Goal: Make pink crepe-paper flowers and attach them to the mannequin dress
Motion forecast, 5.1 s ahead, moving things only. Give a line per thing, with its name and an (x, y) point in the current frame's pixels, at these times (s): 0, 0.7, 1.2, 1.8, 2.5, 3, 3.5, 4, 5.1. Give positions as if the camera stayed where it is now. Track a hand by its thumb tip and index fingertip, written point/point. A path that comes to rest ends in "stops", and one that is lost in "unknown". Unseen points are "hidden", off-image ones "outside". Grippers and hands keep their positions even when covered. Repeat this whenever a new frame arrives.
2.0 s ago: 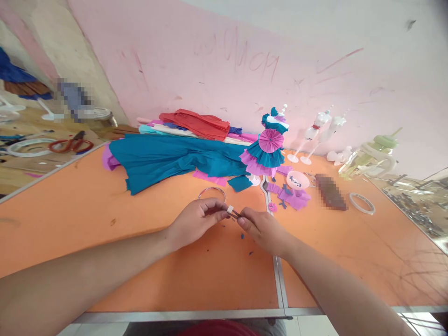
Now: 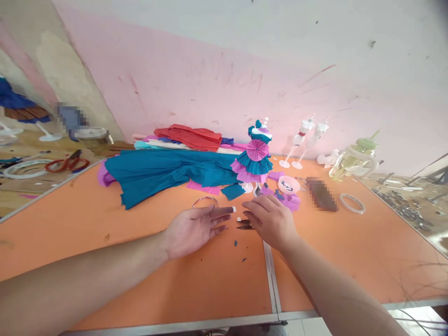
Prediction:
small white piece of tape: (234, 209) (240, 212) hidden hidden (228, 222) (232, 220) (230, 220) (231, 226) hidden
left hand: (216, 204)/(226, 209) (223, 210)/(240, 216) (235, 221)/(234, 226) (233, 222)/(235, 226) (230, 224)/(232, 226) (232, 222)/(234, 228) (229, 224)/(233, 225) (229, 228)/(231, 234) (233, 230)/(237, 232)
right hand: (249, 213)/(243, 207) (249, 217)/(242, 217) unknown

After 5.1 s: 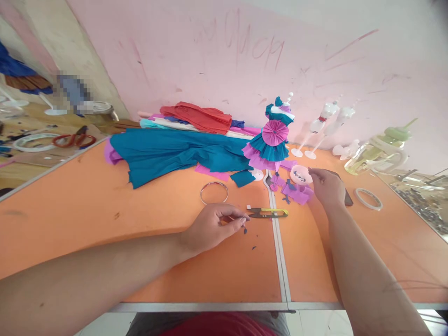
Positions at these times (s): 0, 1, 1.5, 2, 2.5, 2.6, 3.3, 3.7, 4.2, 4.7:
small pink crepe-paper flower: (273, 187) (273, 187) (273, 187) (273, 187) (273, 187) (273, 187) (273, 187) (276, 190) (264, 213) (248, 215)
left hand: (246, 219)/(249, 221) (244, 213)/(250, 214) (245, 219)/(248, 223) (245, 213)/(252, 207) (245, 218)/(250, 222) (245, 218)/(251, 221) (245, 219)/(252, 207) (245, 221)/(254, 208) (249, 218)/(252, 206) (248, 213)/(246, 217)
right hand: (314, 175)/(310, 172) (250, 213)/(247, 208) (248, 215)/(248, 217) (256, 207)/(251, 202) (253, 214)/(248, 219) (254, 215)/(249, 219) (283, 196)/(283, 169) (277, 194)/(281, 177) (270, 211)/(273, 193) (261, 203)/(262, 190)

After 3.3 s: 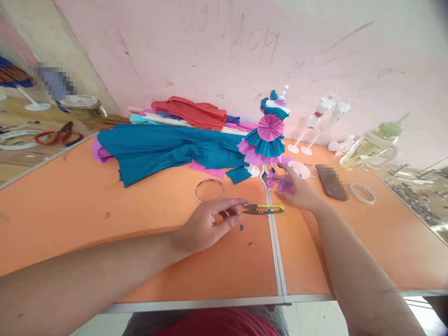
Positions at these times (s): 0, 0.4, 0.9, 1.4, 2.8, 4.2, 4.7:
small pink crepe-paper flower: (270, 184) (272, 185) (260, 208) (243, 211) (240, 206) (245, 218) (243, 219)
left hand: (240, 215)/(248, 203) (241, 217)/(250, 204) (244, 214)/(248, 202) (243, 209)/(242, 213) (241, 207)/(241, 211) (244, 217)/(245, 219) (244, 216)/(246, 220)
right hand: (279, 192)/(278, 164) (273, 190)/(277, 173) (265, 207)/(269, 189) (257, 198)/(257, 186) (247, 206)/(244, 201) (246, 219)/(242, 217) (247, 215)/(245, 216)

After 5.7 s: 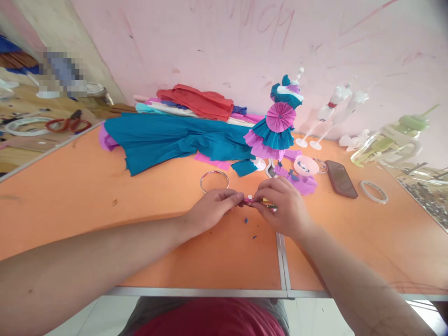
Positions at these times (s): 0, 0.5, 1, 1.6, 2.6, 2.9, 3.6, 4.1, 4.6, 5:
small pink crepe-paper flower: (247, 200) (248, 214) (248, 200) (248, 207) (246, 196) (245, 196) (244, 200) (247, 202) stops
left hand: (245, 193)/(247, 202) (252, 208)/(247, 211) (249, 198)/(248, 194) (251, 203)/(247, 206) (245, 192)/(247, 189) (246, 193)/(245, 195) (246, 197)/(244, 200) (249, 199)/(246, 203) (250, 201)/(247, 203) (251, 203)/(248, 202)
right hand: (256, 202)/(255, 202) (251, 208)/(250, 206) (249, 202)/(251, 202) (249, 199)/(250, 200) (248, 191)/(251, 197) (249, 191)/(251, 197) (250, 199)/(246, 199) stops

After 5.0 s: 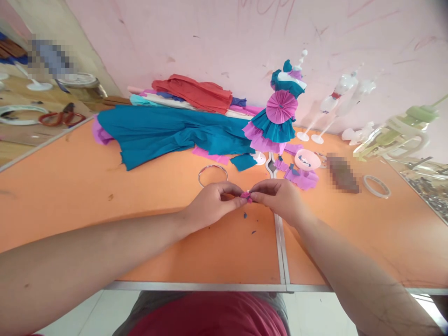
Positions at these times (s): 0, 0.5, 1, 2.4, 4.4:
small pink crepe-paper flower: (246, 197) (243, 196) (245, 195) (249, 201) (303, 130)
left hand: (250, 198)/(248, 196) (247, 196)/(245, 197) (248, 195)/(246, 196) (248, 194)/(249, 192) (307, 71)/(293, 61)
right hand: (250, 193)/(249, 194) (250, 194)/(245, 192) (249, 192)/(249, 194) (249, 203)/(253, 204) (311, 122)/(304, 130)

